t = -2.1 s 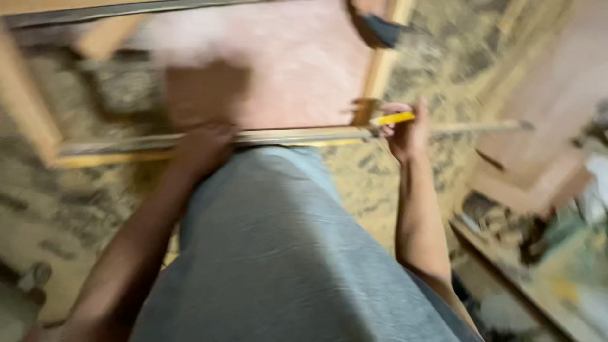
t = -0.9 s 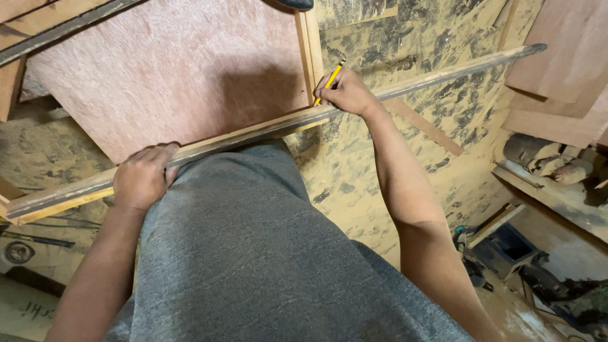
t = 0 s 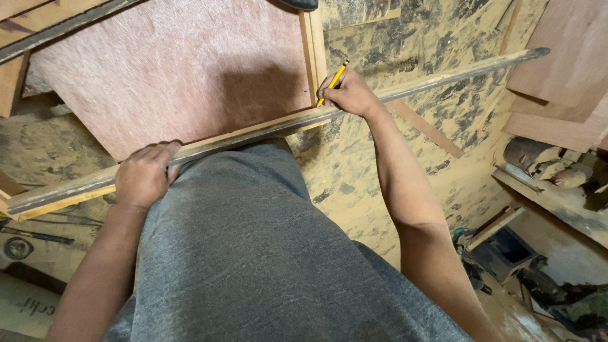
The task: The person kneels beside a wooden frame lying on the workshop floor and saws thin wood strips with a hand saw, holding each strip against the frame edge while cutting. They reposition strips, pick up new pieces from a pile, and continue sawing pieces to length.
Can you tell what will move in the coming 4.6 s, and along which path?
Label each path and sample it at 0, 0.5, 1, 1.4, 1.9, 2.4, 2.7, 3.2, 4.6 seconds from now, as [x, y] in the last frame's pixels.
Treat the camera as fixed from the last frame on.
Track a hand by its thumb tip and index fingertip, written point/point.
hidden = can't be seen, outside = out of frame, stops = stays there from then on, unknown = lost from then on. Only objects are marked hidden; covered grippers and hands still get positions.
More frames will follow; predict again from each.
yellow pencil: [333, 82] [235, 64] [149, 59] stops
hand saw with orange and black handle: [300, 4] [300, 4] outside outside [349, 107] [354, 75] [341, 91] [335, 92] [342, 139]
long wood strip with dark edge: [230, 141] [224, 140] [204, 148] [158, 153] [159, 136] [197, 121] [186, 130] [189, 144] [202, 138]
left hand: [179, 166]/[177, 145] [178, 163]/[175, 140] [171, 173]/[162, 149] [119, 177]/[103, 155] [244, 127]/[236, 112] [314, 93]/[297, 69] [325, 86]/[292, 79] [322, 83]/[292, 90] [327, 84]/[290, 95]
right hand: [323, 94]/[322, 98] [249, 83]/[237, 50] outside [277, 23]/[283, 17] [327, 191]/[319, 201] [369, 147]/[355, 158] [361, 151]/[347, 164] [358, 153]/[347, 167] [357, 200]/[361, 198]

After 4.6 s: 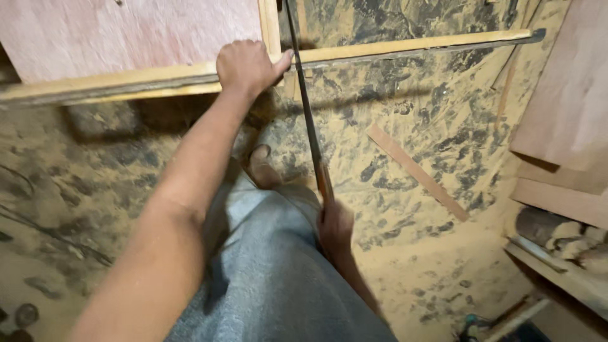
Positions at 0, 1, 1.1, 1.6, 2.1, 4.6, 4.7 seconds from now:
hand saw with orange and black handle: [310, 123] [312, 132] [309, 116] [305, 110] [303, 126] [303, 92] [307, 125]
long wood strip with dark edge: [143, 82] [143, 77] [136, 76] [108, 73] [114, 72] [137, 72] [142, 72]
left hand: [293, 52]/[254, 63] [292, 55]/[254, 62] [291, 55]/[254, 65] [289, 50]/[255, 55] [290, 55]/[258, 64] [288, 42]/[260, 53] [288, 40]/[260, 53]
right hand: [324, 201]/[326, 198] [331, 206]/[315, 202] [320, 187]/[317, 192] [319, 152]/[307, 162] [317, 180]/[306, 185] [310, 162]/[311, 156] [313, 186]/[315, 175]

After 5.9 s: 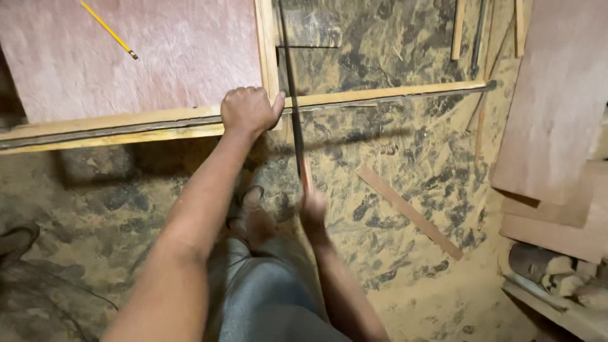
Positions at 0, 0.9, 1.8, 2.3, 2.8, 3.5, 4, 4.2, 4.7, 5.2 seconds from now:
hand saw with orange and black handle: [296, 128] [345, 187] [370, 68] [427, 108] [389, 139] [410, 131] outside outside outside outside
long wood strip with dark edge: [152, 120] [118, 111] outside outside stops
shorter wood strip with dark edge: hidden [322, 112] [322, 112] [322, 112] [322, 112] [337, 98] [283, 96] [201, 80] [120, 60] [114, 79]
left hand: [283, 96]/[257, 103] [253, 104]/[235, 66] outside [338, 128]/[343, 111] [351, 133]/[346, 119] [355, 124]/[357, 122] [314, 128]/[321, 116] [237, 100]/[238, 83] [175, 80]/[167, 61] [170, 90]/[148, 66]
right hand: [297, 189]/[298, 183] [344, 217]/[334, 232] [355, 152]/[337, 164] [375, 167]/[356, 175] [359, 181]/[346, 187] [350, 183]/[353, 193] [360, 79]/[367, 78] [274, 29]/[290, 21] [229, 80]/[230, 66] [227, 125]/[228, 97]

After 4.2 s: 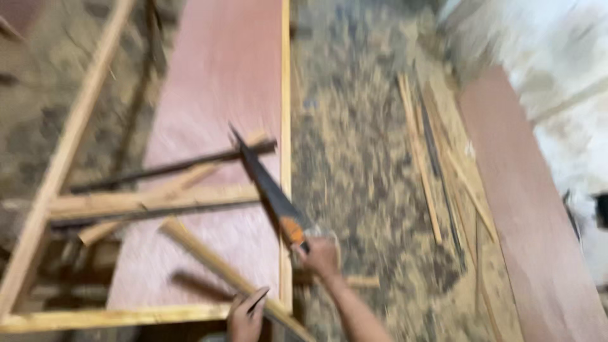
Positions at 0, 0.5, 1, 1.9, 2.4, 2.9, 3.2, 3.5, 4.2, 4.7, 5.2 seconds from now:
hand saw with orange and black handle: [271, 195] [251, 219] stops
shorter wood strip with dark edge: [237, 280] [191, 271] [178, 280] [170, 312] [162, 321] [153, 325] [151, 327] [150, 327] [154, 312] [153, 314] [156, 317]
left hand: [261, 297]/[264, 285] [224, 286]/[223, 273] [216, 291]/[206, 273] [165, 319]/[152, 307] [153, 329]/[141, 313] [144, 329]/[141, 316] [145, 332]/[137, 316] [143, 335]/[134, 322] [149, 301]/[120, 320] [143, 313]/[138, 313] [137, 327]/[139, 311]
right hand: [293, 247]/[304, 242] [259, 284]/[261, 272] [250, 318]/[254, 293] [223, 312]/[219, 297] [214, 321]/[206, 304] [213, 324]/[208, 309] [209, 329]/[206, 308] [199, 334]/[207, 309] [198, 301]/[208, 307] [201, 316]/[207, 301] [193, 320]/[204, 301]

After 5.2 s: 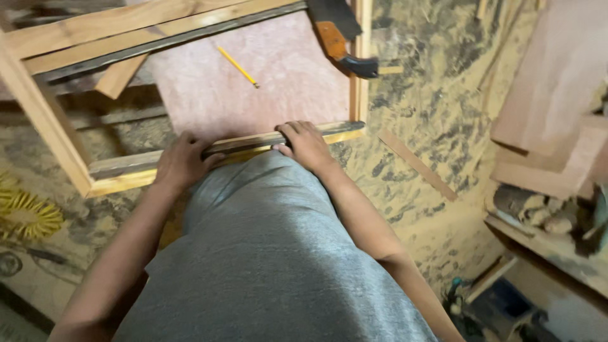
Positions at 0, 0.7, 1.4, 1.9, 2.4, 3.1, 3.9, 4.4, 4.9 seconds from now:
yellow pencil: [237, 66] [237, 66] [237, 66] [237, 66] [252, 83] [370, 108] [362, 109] stops
shorter wood strip with dark edge: [233, 145] [237, 144] [231, 149] [228, 150] [227, 153] [225, 160] stops
left hand: [221, 157]/[212, 141] [223, 156]/[211, 140] [220, 162]/[220, 146] [216, 156]/[210, 146] [214, 161]/[209, 147] [210, 167]/[208, 152] stops
right hand: [275, 147]/[278, 128] [274, 144]/[275, 128] [276, 148]/[275, 130] [264, 119]/[269, 108] [266, 99]/[266, 87] [366, 111]/[371, 111] [354, 116]/[356, 123] stops

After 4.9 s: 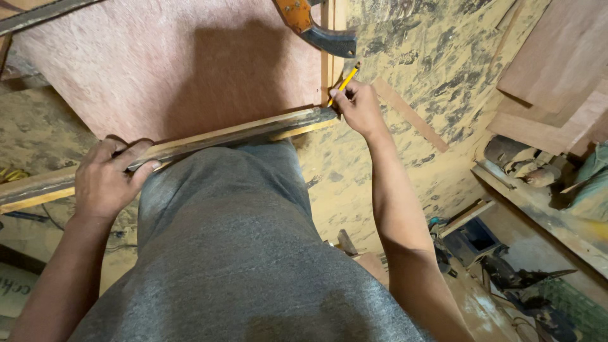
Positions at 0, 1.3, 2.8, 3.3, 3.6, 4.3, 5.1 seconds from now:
hand saw with orange and black handle: [300, 13] [353, 56] [372, 141] [371, 144] [373, 154] [365, 161] [354, 128]
shorter wood strip with dark edge: [176, 149] [182, 144] [216, 141] [225, 135] [224, 133] stops
left hand: [156, 165]/[147, 145] [206, 145]/[198, 123] [332, 100]/[316, 62] [344, 94]/[321, 49] [345, 91]/[320, 58] [341, 90]/[319, 58] [339, 87]/[313, 74]
right hand: [334, 92]/[336, 98] [358, 77]/[357, 68] [365, 157]/[350, 168] [365, 161]/[351, 173] [362, 170]/[349, 182] [359, 203]/[350, 211] [340, 162]/[335, 165]

